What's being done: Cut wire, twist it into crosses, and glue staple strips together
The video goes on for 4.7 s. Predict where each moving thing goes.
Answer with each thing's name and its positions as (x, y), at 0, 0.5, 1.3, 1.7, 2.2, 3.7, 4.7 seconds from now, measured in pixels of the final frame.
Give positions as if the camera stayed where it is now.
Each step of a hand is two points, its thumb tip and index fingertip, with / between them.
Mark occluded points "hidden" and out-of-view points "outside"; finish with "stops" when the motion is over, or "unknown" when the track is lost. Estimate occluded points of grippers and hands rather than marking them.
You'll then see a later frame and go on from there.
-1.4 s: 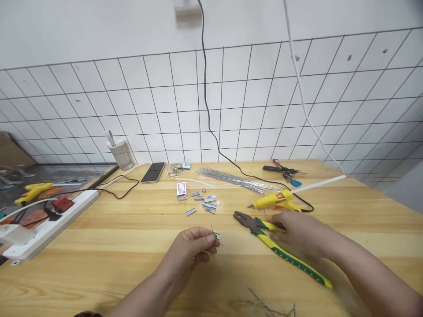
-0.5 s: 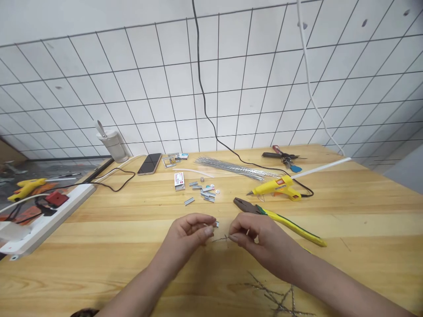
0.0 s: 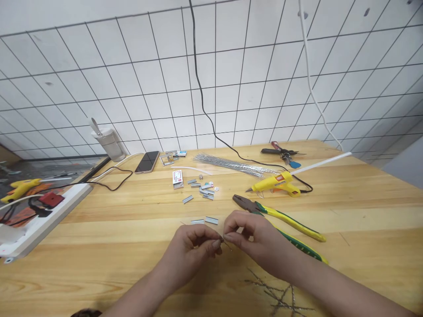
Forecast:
small twisted wire cross: (223, 240) (218, 235) (217, 233) (215, 231) (214, 230) (214, 225) (215, 233)
left hand: (222, 242)/(222, 248) (221, 233)/(217, 243) (217, 230)/(217, 240) (214, 225)/(214, 239) (214, 225)/(213, 237) (212, 223)/(216, 225) (217, 234)/(217, 242)
right hand: (227, 235)/(228, 242) (217, 247)/(222, 248) (219, 244)/(222, 244) (217, 242)/(220, 241) (214, 235)/(219, 238) (215, 227)/(220, 234) (213, 236)/(222, 244)

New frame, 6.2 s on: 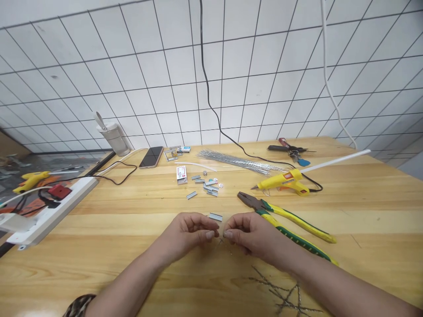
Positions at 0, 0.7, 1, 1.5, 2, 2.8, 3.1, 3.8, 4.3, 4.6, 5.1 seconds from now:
small twisted wire cross: (221, 238) (222, 244) (223, 249) (223, 244) (218, 233) (218, 229) stops
left hand: (218, 235)/(218, 230) (217, 247)/(222, 251) (217, 247)/(221, 256) (218, 242)/(222, 251) (214, 233)/(216, 239) (214, 230)/(215, 235) (215, 230)/(215, 237) (213, 235)/(222, 241) (215, 233)/(218, 240) (215, 231)/(217, 238) (216, 231)/(217, 234)
right hand: (223, 235)/(227, 240) (223, 240)/(228, 245) (221, 242)/(232, 250) (223, 234)/(223, 244) (220, 245)/(221, 240) (219, 233)/(225, 241) (219, 234)/(223, 241) (224, 243)/(232, 245) (220, 235)/(221, 240) (218, 231)/(223, 239) (219, 231)/(226, 239)

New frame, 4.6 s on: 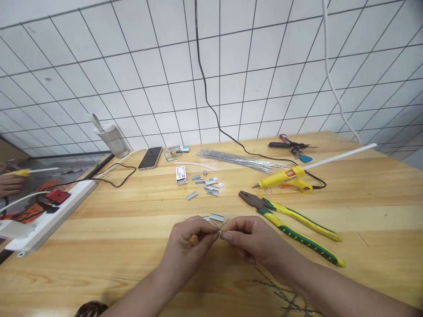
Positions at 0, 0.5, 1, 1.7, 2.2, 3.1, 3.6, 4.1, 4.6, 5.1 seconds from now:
small twisted wire cross: (220, 230) (221, 232) (221, 240) (222, 241) (222, 239) (216, 222) (217, 223) (218, 224) (218, 226) (219, 227)
left hand: (216, 233)/(218, 240) (218, 233)/(218, 236) (214, 240)/(222, 242) (216, 241)/(222, 247) (217, 239)/(223, 246) (212, 223)/(214, 229) (217, 224)/(217, 230) (218, 225)/(218, 230) (216, 226)/(219, 233) (215, 229)/(218, 238)
right hand: (219, 233)/(225, 241) (220, 234)/(228, 241) (227, 247)/(231, 250) (228, 247)/(231, 251) (230, 246)/(232, 251) (220, 234)/(220, 226) (223, 230)/(218, 234) (223, 234)/(218, 235) (226, 232)/(222, 240) (231, 236)/(230, 250)

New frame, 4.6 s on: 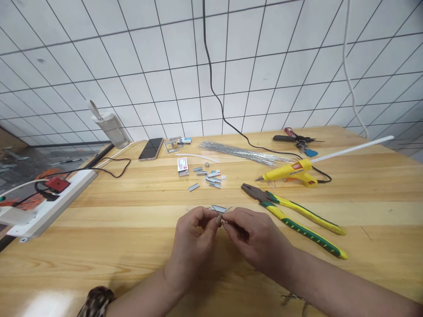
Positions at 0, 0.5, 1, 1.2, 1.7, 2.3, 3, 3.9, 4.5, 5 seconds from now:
small twisted wire cross: (221, 217) (222, 218) (218, 213) (214, 211) (220, 216) (220, 215) (222, 216) (222, 218) (223, 219) (215, 211)
left hand: (219, 217)/(221, 224) (217, 220)/(221, 228) (216, 214)/(216, 221) (213, 211)/(211, 218) (220, 217)/(218, 223) (219, 216)/(219, 223) (217, 217)/(219, 224) (221, 219)/(219, 226) (221, 221)/(220, 228) (215, 212)/(211, 217)
right hand: (229, 223)/(224, 230) (233, 227)/(231, 240) (230, 222)/(226, 230) (229, 222)/(221, 217) (224, 223)/(221, 229) (223, 221)/(227, 225) (224, 221)/(230, 226) (227, 222)/(232, 230) (225, 223)/(232, 232) (228, 217)/(225, 227)

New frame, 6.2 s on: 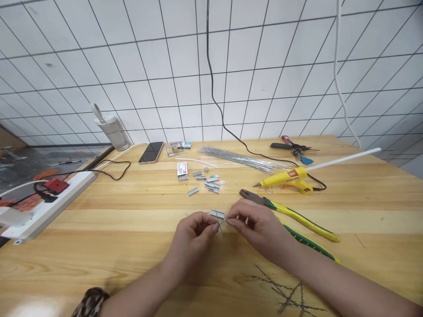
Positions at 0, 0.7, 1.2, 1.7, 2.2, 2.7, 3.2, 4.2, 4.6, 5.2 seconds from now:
small twisted wire cross: (219, 221) (219, 214) (217, 218) (217, 220) (219, 224) (219, 227) (219, 227) (221, 233) (221, 226) (219, 235)
left hand: (222, 225)/(217, 229) (216, 218)/(216, 222) (218, 221)/(219, 234) (217, 223)/(218, 232) (218, 224)/(219, 235) (219, 229)/(218, 238) (219, 227)/(217, 237) (223, 235)/(218, 248) (221, 230)/(224, 241) (206, 239)/(212, 240)
right hand: (231, 221)/(231, 228) (231, 214)/(231, 222) (229, 220)/(229, 228) (228, 224)/(228, 231) (226, 227)/(227, 234) (224, 229)/(226, 238) (221, 230)/(223, 231) (226, 235)/(230, 246) (224, 227)/(226, 237) (232, 235)/(229, 243)

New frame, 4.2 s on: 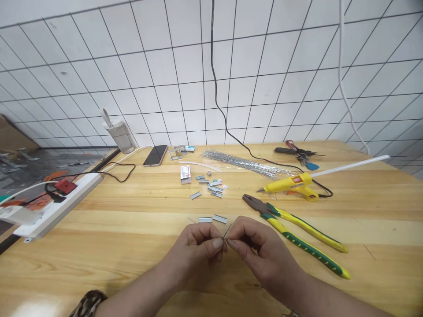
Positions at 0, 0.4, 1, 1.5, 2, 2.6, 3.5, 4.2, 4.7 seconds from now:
left hand: (226, 241)/(221, 253) (224, 235)/(227, 247) (208, 243)/(215, 245) (209, 240)/(213, 249) (204, 236)/(210, 240) (209, 241)/(212, 248) (207, 237)/(217, 242) (209, 249)/(214, 252) (211, 244)/(209, 246)
right hand: (229, 241)/(233, 252) (227, 233)/(228, 242) (234, 241)/(232, 249) (241, 246)/(234, 246) (242, 242)/(238, 249) (236, 241)/(235, 251) (239, 233)/(225, 234) (238, 243)/(238, 251) (236, 234)/(234, 245)

